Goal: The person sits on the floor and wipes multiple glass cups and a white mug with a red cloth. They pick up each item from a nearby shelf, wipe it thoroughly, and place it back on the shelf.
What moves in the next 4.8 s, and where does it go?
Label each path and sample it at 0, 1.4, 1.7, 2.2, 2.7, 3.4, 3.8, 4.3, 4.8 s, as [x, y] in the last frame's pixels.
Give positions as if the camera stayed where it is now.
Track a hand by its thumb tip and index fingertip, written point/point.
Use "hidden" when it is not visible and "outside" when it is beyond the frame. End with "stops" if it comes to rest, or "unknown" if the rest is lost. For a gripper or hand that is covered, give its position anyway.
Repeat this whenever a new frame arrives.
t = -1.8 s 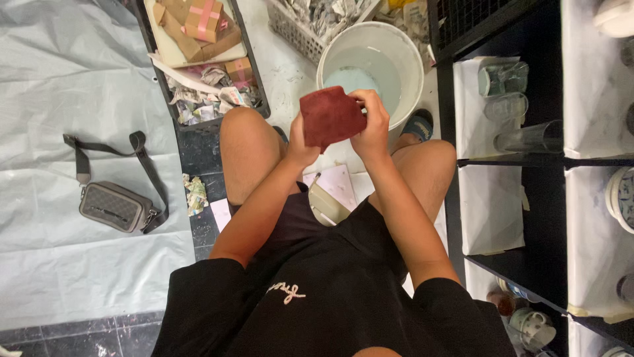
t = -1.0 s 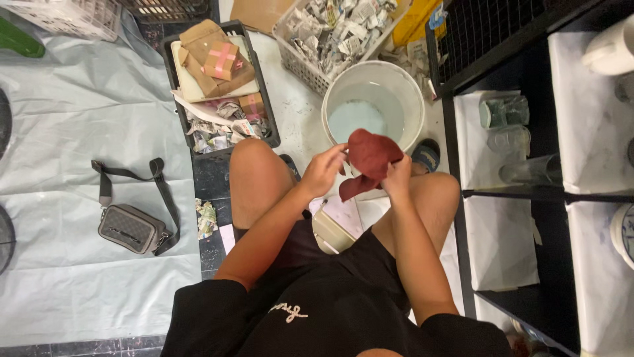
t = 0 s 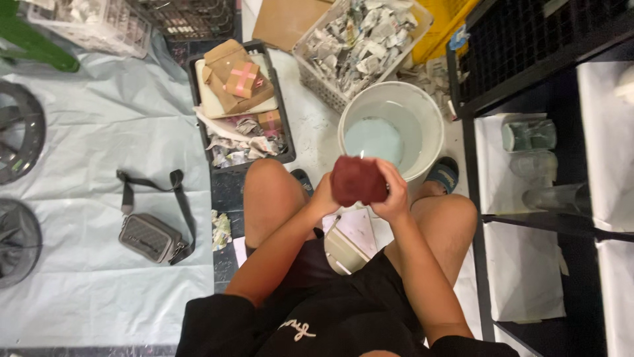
red cloth: [358, 181] [365, 191] [363, 183] [355, 192] [353, 168] [356, 176] [348, 186] [369, 186] [367, 165]
pale green mug: hidden hidden hidden [346, 169] hidden hidden hidden [346, 192] [353, 186]
left hand: [355, 193]/[353, 180] [364, 197]/[368, 189] [357, 195]/[346, 188] [355, 195]/[366, 177] [361, 180]/[362, 186] [351, 187]/[348, 190] [349, 195]/[347, 191] [349, 196]/[351, 180] [352, 181]/[351, 168]
right hand: [362, 190]/[375, 162] [372, 177]/[375, 165] [377, 174]/[378, 161] [361, 172]/[365, 162] [377, 171]/[377, 147] [369, 173]/[369, 155] [350, 177]/[347, 165] [357, 177]/[357, 158] [366, 168]/[378, 154]

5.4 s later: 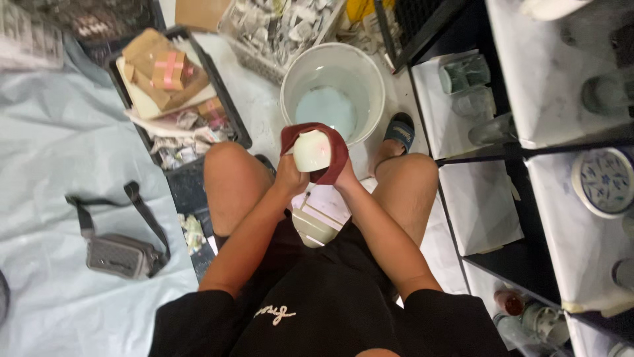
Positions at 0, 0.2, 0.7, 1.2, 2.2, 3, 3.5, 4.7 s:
red cloth: [335, 154] [341, 162] [494, 316] [512, 342] [534, 315] [480, 248] [403, 212] [332, 175]
pale green mug: [312, 151] [327, 149] [615, 242] [616, 274] outside stops
white mug: [553, 7] [553, 7] [553, 7] [553, 7] [553, 7] [519, 36] [328, 73] [312, 158]
left hand: [306, 161]/[313, 157] [321, 163]/[325, 167] [550, 216]/[504, 230] [550, 241]/[509, 250] [516, 115]/[521, 110] [467, 45]/[463, 51] [307, 104]/[309, 100] [325, 153]/[317, 153]
right hand: [313, 143]/[311, 128] [345, 166]/[341, 151] [478, 296]/[502, 285] [470, 317]/[509, 312] [475, 291]/[524, 284] [432, 237]/[470, 220] [370, 222]/[389, 194] [337, 183]/[331, 177]

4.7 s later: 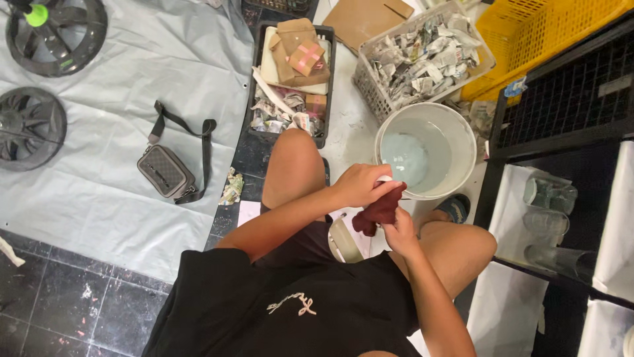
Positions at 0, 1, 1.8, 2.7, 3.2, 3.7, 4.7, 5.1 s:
red cloth: [380, 208] [408, 210] [375, 193] [400, 198] [379, 197] [376, 202] [372, 196] [379, 194]
white mug: [384, 182] [398, 191] [377, 175] [404, 179] [385, 181] [380, 185] [385, 177] [400, 180]
left hand: [397, 185]/[389, 182] [380, 210]/[399, 177] [362, 171]/[363, 171] [371, 178]/[379, 178] [367, 165]/[376, 172] [375, 185]/[388, 173] [377, 181]/[388, 166] [395, 174]/[404, 167]
right hand: [381, 217]/[378, 209] [426, 201]/[416, 184] [367, 201]/[370, 191] [398, 200]/[407, 179] [366, 202]/[376, 186] [393, 199]/[391, 184] [390, 186]/[377, 181] [388, 192]/[382, 183]

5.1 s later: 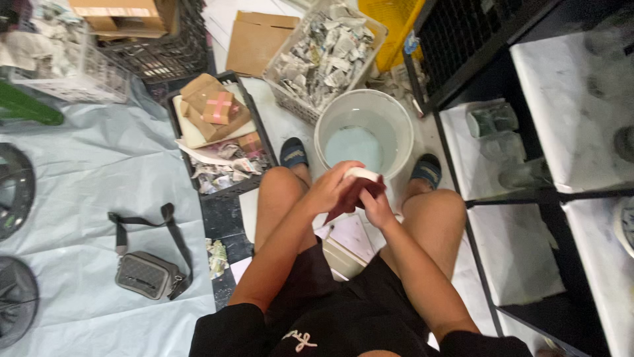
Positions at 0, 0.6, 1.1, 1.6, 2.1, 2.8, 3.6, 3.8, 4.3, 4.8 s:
red cloth: [353, 195] [348, 213] [378, 210] [379, 193] [385, 186] [365, 188] [378, 183] [383, 188] [367, 183] [405, 227]
white mug: [363, 178] [343, 192] [358, 204] [358, 183] [368, 168] [354, 177] [362, 185] [364, 190] [348, 177] [389, 217]
left hand: [353, 175]/[360, 165] [340, 169]/[353, 182] [344, 187]/[355, 189] [357, 207]/[339, 181] [361, 196]/[346, 156] [349, 191]/[353, 173] [360, 205]/[376, 168] [367, 209]/[378, 168] [342, 178]/[348, 190] [396, 242]/[414, 205]
right hand: [360, 190]/[352, 183] [331, 220]/[327, 207] [383, 202]/[377, 188] [378, 173]/[367, 159] [394, 158]/[381, 146] [358, 181]/[368, 154] [391, 171]/[373, 154] [396, 175]/[380, 154] [375, 191]/[372, 161] [428, 213]/[418, 195]

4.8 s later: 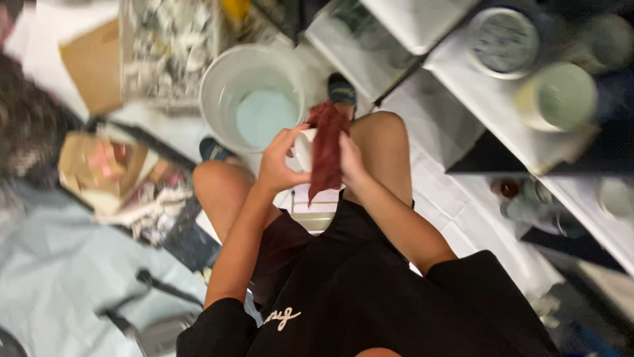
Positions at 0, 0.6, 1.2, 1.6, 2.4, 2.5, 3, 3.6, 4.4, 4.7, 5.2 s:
red cloth: [327, 149] [463, 206] [476, 201] [463, 198] [417, 147] [412, 149] [399, 130] [260, 117] [273, 135] [266, 138] [266, 123]
white mug: [305, 151] [553, 122] [575, 105] [571, 104] [589, 109] stops
clear drinking glass: hidden hidden hidden hidden outside outside outside [256, 101] [261, 111] [262, 112] [262, 102]
left hand: [316, 168]/[306, 126] [540, 161]/[604, 84] [585, 119]/[606, 68] [591, 124]/[594, 68] outside outside outside [266, 101]/[258, 79] [230, 115]/[247, 84] [250, 110]/[257, 95] [256, 94]/[252, 85]
right hand: [335, 123]/[320, 114] [499, 200]/[477, 179] [516, 201]/[483, 171] [499, 200]/[471, 174] [451, 129]/[430, 108] [453, 130]/[436, 101] [449, 115]/[408, 94] [290, 128]/[268, 116] [281, 119]/[253, 114] [269, 135]/[243, 108] [259, 123]/[250, 100]

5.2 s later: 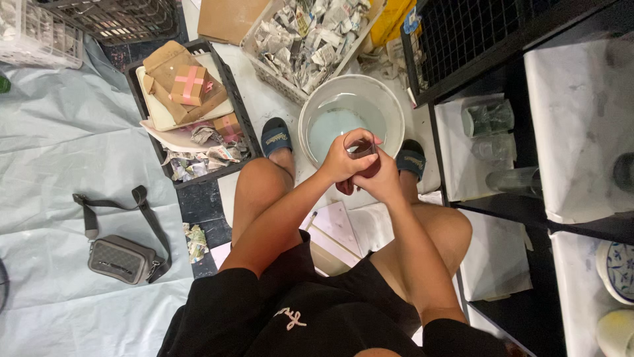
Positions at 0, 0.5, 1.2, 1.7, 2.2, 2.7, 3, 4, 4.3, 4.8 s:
red cloth: [357, 177] [348, 180] [354, 191] [351, 186] [350, 178] [380, 165] [393, 165] [352, 154] [358, 161] [398, 170]
clear drinking glass: [361, 153] [360, 150] [364, 161] [360, 161] [361, 150] [349, 153] [358, 167] [338, 169] [327, 151] [352, 162]
left hand: [372, 157]/[371, 144] [373, 158]/[371, 144] [366, 176]/[379, 150] [369, 172]/[368, 156] [374, 159]/[371, 142] [352, 145]/[354, 130] [363, 185]/[364, 172] [352, 174]/[348, 162] [342, 161]/[339, 149] [355, 178]/[352, 161]
right hand: [351, 172]/[357, 149] [347, 175]/[350, 158] [357, 187]/[350, 163] [351, 186]/[350, 160] [349, 170]/[362, 143] [391, 156]/[390, 146] [414, 166]/[408, 151] [352, 174]/[351, 164] [379, 169]/[374, 171] [420, 168]/[393, 160]

